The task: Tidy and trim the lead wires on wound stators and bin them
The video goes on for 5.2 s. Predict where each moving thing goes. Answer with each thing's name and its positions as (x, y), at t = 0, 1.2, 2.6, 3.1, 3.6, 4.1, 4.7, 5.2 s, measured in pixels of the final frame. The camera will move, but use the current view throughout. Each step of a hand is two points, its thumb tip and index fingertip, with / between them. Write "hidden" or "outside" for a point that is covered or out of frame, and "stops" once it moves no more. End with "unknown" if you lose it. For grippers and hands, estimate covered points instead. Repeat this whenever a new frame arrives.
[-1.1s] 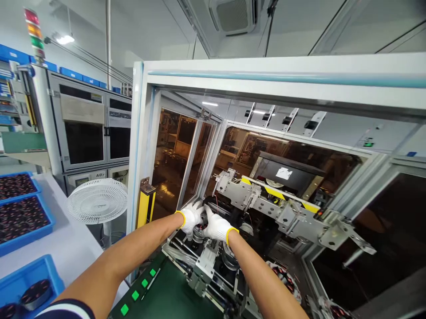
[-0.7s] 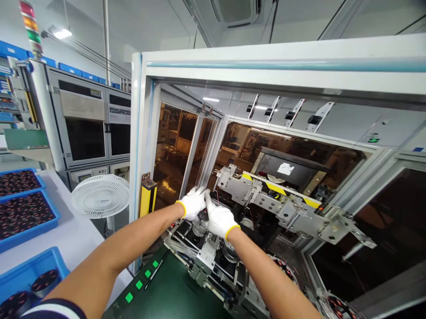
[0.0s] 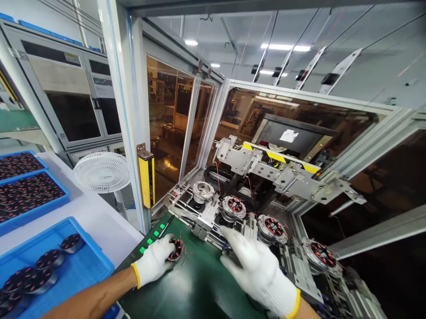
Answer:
copper-wound stator: (234, 206) (234, 201) (193, 261) stops
copper-wound stator: (272, 228) hidden (286, 237) (276, 238) (298, 250) (163, 287) (183, 294) hidden
left hand: (169, 265)/(172, 256) (229, 210)/(238, 192) (270, 246)/(281, 228) (263, 245)/(278, 222) (280, 251)/(290, 228) (155, 311)/(158, 294) (263, 272)/(268, 241) (315, 275)/(324, 259)
right hand: (229, 255)/(223, 230) (238, 213)/(241, 184) (293, 244)/(294, 219) (273, 253)/(278, 215) (290, 259)/(295, 218) (265, 313)/(262, 268) (366, 285)/(366, 260) (346, 281)/(351, 243)

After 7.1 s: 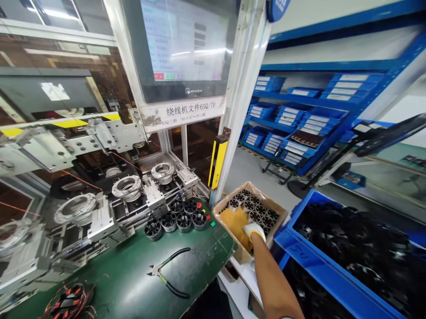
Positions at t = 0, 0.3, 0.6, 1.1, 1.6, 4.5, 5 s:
steel stator core: (249, 230) (249, 229) (226, 238) (149, 295) (142, 303) outside outside
left hand: (142, 296)/(146, 272) (162, 299)/(174, 276) (179, 272)/(184, 255) (147, 307)/(148, 270) (124, 300)/(143, 280) outside/(82, 299) outside/(69, 296)
right hand: (243, 224)/(246, 224) (244, 213)/(243, 215) (223, 251)/(221, 243) (279, 274)/(280, 267) (292, 279)/(287, 269) unknown

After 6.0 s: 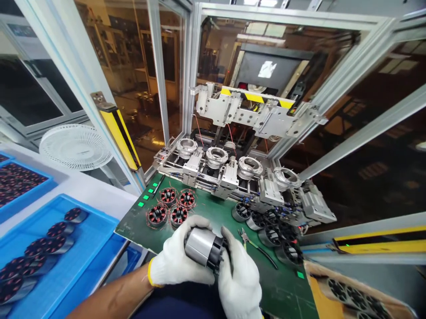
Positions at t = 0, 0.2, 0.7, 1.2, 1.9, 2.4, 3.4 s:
steel stator core: (200, 246) (200, 243) (203, 230) (204, 227) (194, 227) (171, 211) (189, 137)
black plastic insulator cap: hidden hidden hidden (193, 226) (183, 233) (162, 220) hidden
black plastic insulator cap: (217, 253) (215, 250) (217, 234) (217, 228) (206, 222) (197, 175) (189, 129)
left hand: (206, 280)/(205, 226) (207, 274)/(204, 224) (212, 251)/(206, 215) (206, 247)/(201, 206) (207, 246)/(200, 213) (185, 250)/(164, 196) (162, 229)/(152, 213)
right hand: (226, 252)/(225, 231) (225, 248)/(221, 229) (223, 243)/(224, 222) (205, 242)/(214, 213) (204, 225)/(197, 210) (179, 210)/(171, 202) (188, 141)/(189, 139)

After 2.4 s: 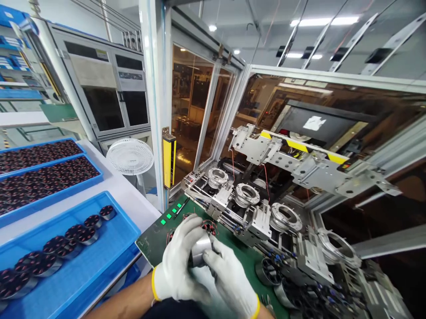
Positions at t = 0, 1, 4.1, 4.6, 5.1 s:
steel stator core: (200, 248) (222, 169) hidden (220, 177) (220, 177)
steel stator core: hidden hidden (226, 305) (232, 313) outside
black plastic insulator cap: (227, 215) (223, 162) hidden (220, 175) (220, 175)
left hand: (208, 303)/(199, 231) (175, 258)/(170, 236) (230, 295)/(238, 298) (237, 296)/(244, 306) outside/(266, 298)
right hand: (206, 249)/(199, 236) (219, 173)/(221, 170) unknown

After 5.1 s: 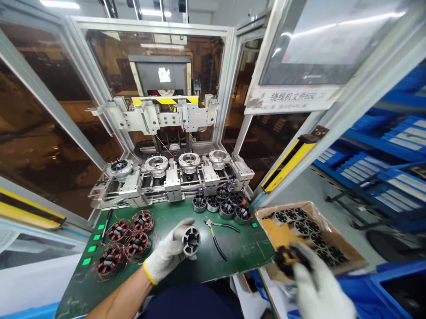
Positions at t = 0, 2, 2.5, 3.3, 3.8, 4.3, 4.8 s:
steel stator core: (190, 241) hidden (154, 238) (161, 252) (160, 254) (158, 255) (168, 245)
black plastic insulator cap: (290, 260) hidden (142, 245) hidden hidden (141, 263) (152, 251)
black plastic insulator cap: hidden hidden hidden (175, 259) (176, 256) (173, 249) (182, 239)
right hand: (282, 262)/(279, 244) (419, 256)/(402, 267) unknown

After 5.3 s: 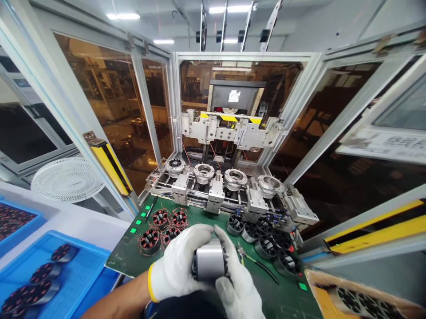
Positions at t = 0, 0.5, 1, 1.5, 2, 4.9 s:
steel stator core: (210, 262) (201, 251) (202, 194) (203, 163) (203, 165) (205, 173)
black plastic insulator cap: (225, 261) (213, 246) (211, 190) (205, 156) (205, 159) (206, 171)
left hand: (209, 289)/(213, 237) (209, 301)/(197, 229) (173, 253)/(156, 223) (146, 244)/(133, 233) (148, 244)/(136, 233) (207, 255)/(212, 257)
right hand: (220, 275)/(222, 232) (207, 257)/(205, 231) (206, 198)/(202, 188) (206, 167)/(206, 165) (204, 168)/(205, 166) outside

